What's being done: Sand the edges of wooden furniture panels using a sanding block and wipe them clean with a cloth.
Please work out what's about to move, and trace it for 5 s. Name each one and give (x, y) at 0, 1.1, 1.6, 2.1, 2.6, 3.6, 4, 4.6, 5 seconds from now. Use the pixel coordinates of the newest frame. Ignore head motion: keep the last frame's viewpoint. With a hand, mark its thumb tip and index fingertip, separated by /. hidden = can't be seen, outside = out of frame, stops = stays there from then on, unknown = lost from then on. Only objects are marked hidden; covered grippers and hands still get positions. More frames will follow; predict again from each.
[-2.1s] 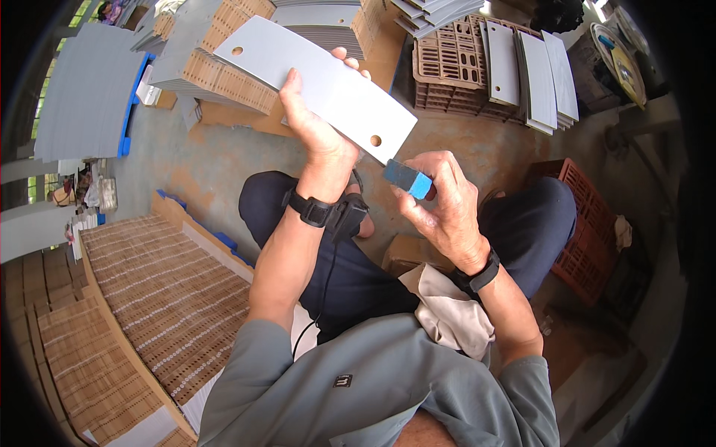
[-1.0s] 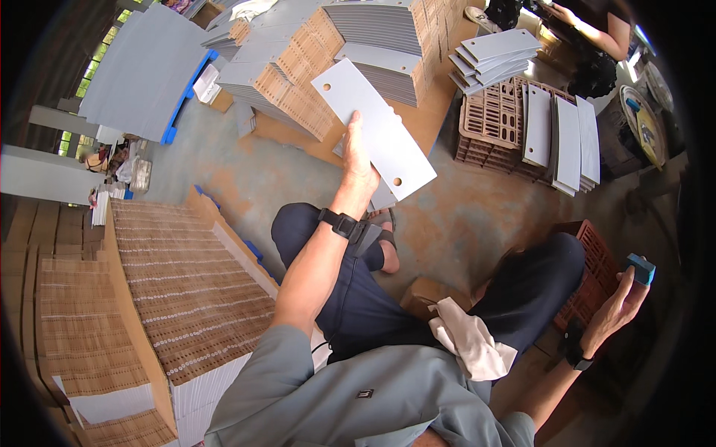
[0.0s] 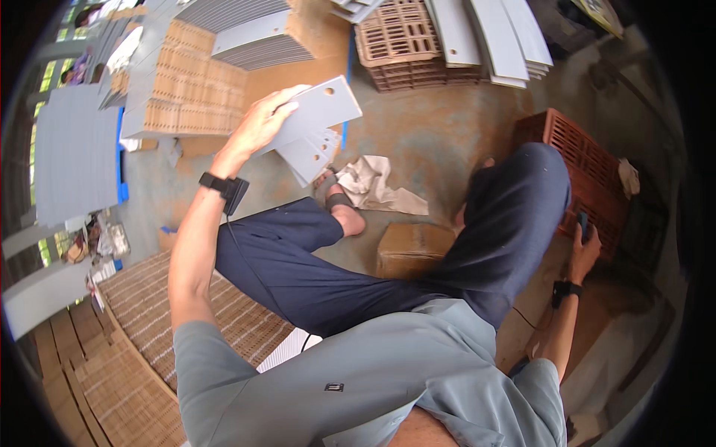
grey wooden panel with two holes: (311, 112) (280, 143) stops
grey wooden panel with two holes: (455, 28) (455, 28) (455, 28) (455, 28) (455, 28) (421, 36) (436, 97) (378, 99) (393, 103)
off-white wiping cloth: (375, 187) (366, 182) (369, 185) (439, 141) (604, 93) (585, 77) (431, 77) (458, 78) (431, 126)
left hand: (293, 107)/(300, 91) (295, 131)/(296, 103) (313, 136)/(315, 96) (435, 115)/(442, 105) (453, 76)/(429, 67) (406, 61)/(405, 65) (397, 137)/(399, 123) (345, 179)/(344, 161) (354, 172)/(360, 156)
right hand: (581, 225)/(591, 223) (371, 195)/(388, 182) (395, 191)/(402, 192) (471, 107)/(472, 87) (621, 103)/(608, 91) (605, 83)/(594, 72) (435, 96)/(440, 65) (470, 62)/(455, 57) (420, 83)/(408, 71)

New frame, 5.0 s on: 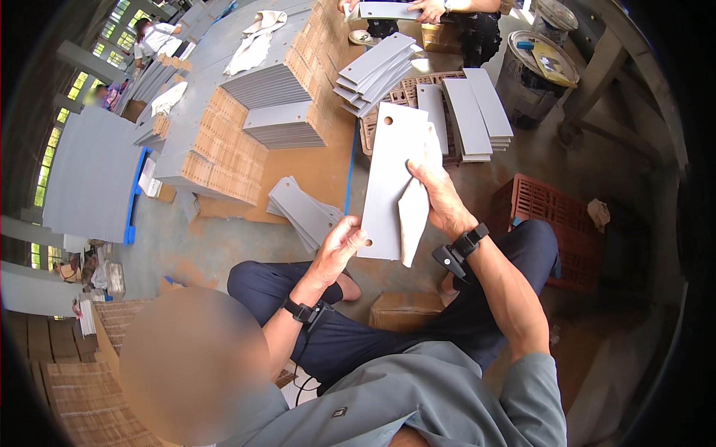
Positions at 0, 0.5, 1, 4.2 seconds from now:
grey wooden panel with two holes: (393, 181) (380, 174) (352, 170) (393, 234)
off-white wiping cloth: (418, 196) (418, 151) (366, 183) (454, 129)
left hand: (361, 233)/(366, 222) (358, 190)/(373, 188) (336, 182)/(347, 177) (361, 208)/(416, 228)
right hand: (410, 164)/(404, 156) (406, 140)/(413, 134) (371, 209)/(361, 187) (452, 130)/(454, 103)

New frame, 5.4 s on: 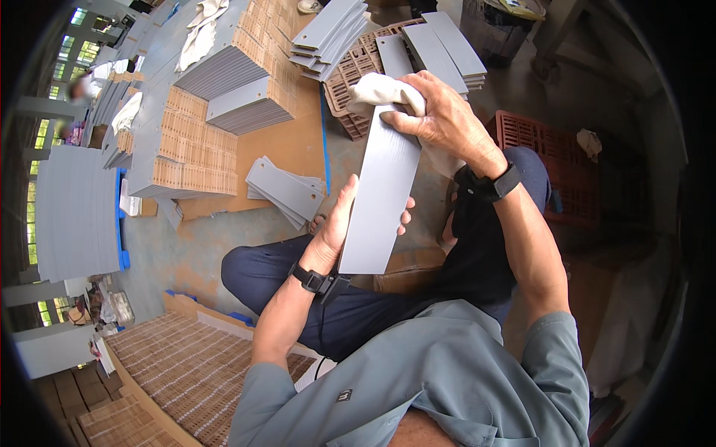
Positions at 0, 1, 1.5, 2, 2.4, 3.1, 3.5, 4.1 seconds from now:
grey wooden panel with two holes: (381, 188) (377, 189) (379, 188) (392, 210) (392, 207) (366, 203) (326, 159) (329, 146)
off-white wiping cloth: (384, 93) (378, 96) (380, 96) (390, 114) (391, 109) (352, 129) (381, 277) (464, 308)
left hand: (347, 172)/(401, 180) (346, 170)/(396, 177) (349, 168)/(398, 177) (370, 163)/(417, 176) (371, 175)/(414, 192) (336, 165)/(381, 169) (287, 148)/(342, 136) (284, 135)/(352, 121)
right hand: (387, 118)/(397, 90) (376, 142)/(391, 86) (381, 141)/(393, 87) (405, 149)/(383, 127) (406, 126)/(388, 108) (374, 157)/(345, 147) (400, 289)/(374, 290) (477, 325)/(470, 310)

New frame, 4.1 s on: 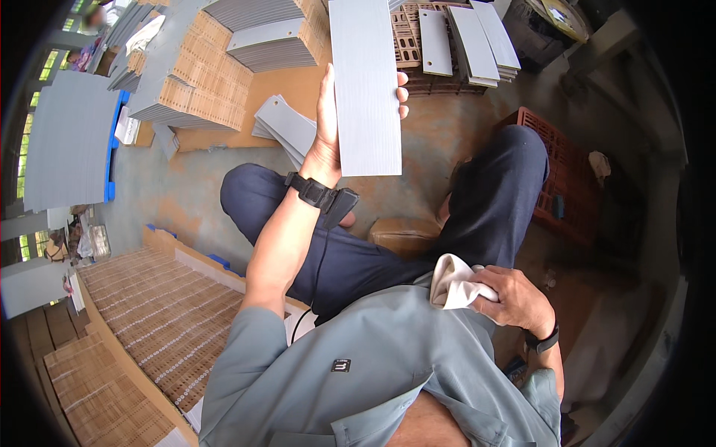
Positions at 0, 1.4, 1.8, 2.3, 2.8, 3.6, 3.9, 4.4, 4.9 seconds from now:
grey wooden panel with two holes: (366, 84) (377, 83) (371, 91) (339, 80) (338, 88) (335, 87) (349, 92) (340, 89) (328, 91)
blue sanding block: (558, 207) (590, 153) (548, 106) (490, 96) (419, 164) (424, 151) (449, 137) (442, 138) (435, 140)
left hand: (322, 63)/(395, 67) (336, 65)/(400, 70) (326, 75)/(398, 83) (302, 58)/(363, 49) (295, 63)/(359, 59) (299, 64)/(355, 57) (321, 65)/(340, 72) (316, 71)/(346, 59) (301, 75)/(333, 55)
right hand: (473, 303)/(469, 285) (580, 163)/(588, 152) (535, 131)/(542, 108) (491, 121)/(495, 92) (414, 189)/(423, 159) (421, 171)/(431, 147) (446, 153)/(455, 133) unknown

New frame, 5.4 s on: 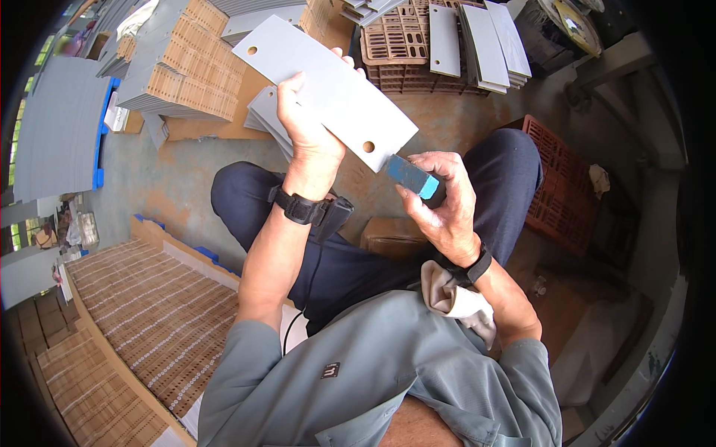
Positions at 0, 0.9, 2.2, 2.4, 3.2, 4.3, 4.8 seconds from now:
grey wooden panel with two holes: (326, 92) (326, 91) (358, 86) (360, 85) (357, 86) (313, 81) (193, 74)
blue sanding block: (412, 177) (413, 162) (426, 150) (454, 136) (392, 194) (401, 170) (377, 205)
right hand: (402, 190)/(419, 166) (402, 174)/(422, 152) (412, 159)/(435, 143) (438, 143)/(460, 132) (385, 207)/(396, 186) (395, 186)/(409, 163) (379, 215)/(380, 192)

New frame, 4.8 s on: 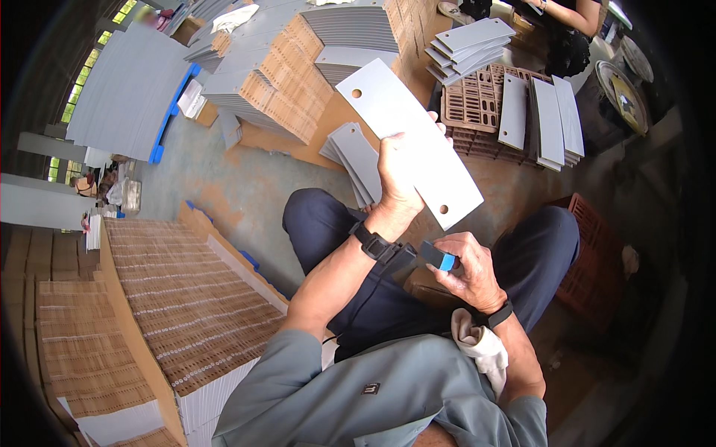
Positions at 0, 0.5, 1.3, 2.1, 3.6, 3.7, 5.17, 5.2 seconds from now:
grey wooden panel with two holes: (411, 142) (411, 148) (366, 144) (368, 174) (367, 163) stops
grey wooden panel with two holes: (514, 111) (514, 111) (514, 111) (514, 111) (514, 111) (514, 111) (485, 222) (482, 224)
blue sanding block: (437, 257) (477, 240) (603, 287) (592, 293) (592, 293) (592, 293) hidden hidden
off-white wiping cloth: (479, 346) (479, 346) (479, 346) (479, 346) (517, 314) (516, 318) (539, 189) (536, 191)
left hand: (399, 134)/(431, 116) (402, 135)/(429, 123) (358, 125)/(365, 111) (380, 171)/(380, 174) (488, 132)/(482, 141) (489, 129)/(486, 141) (442, 254)/(450, 241) (443, 260)/(452, 245)
right hand: (435, 266)/(442, 246) (470, 249)/(487, 234) (597, 293)/(605, 292) (605, 257)/(611, 246) (535, 308)/(525, 281) (537, 316)/(524, 287) (529, 170)/(537, 141) (525, 172)/(533, 141)

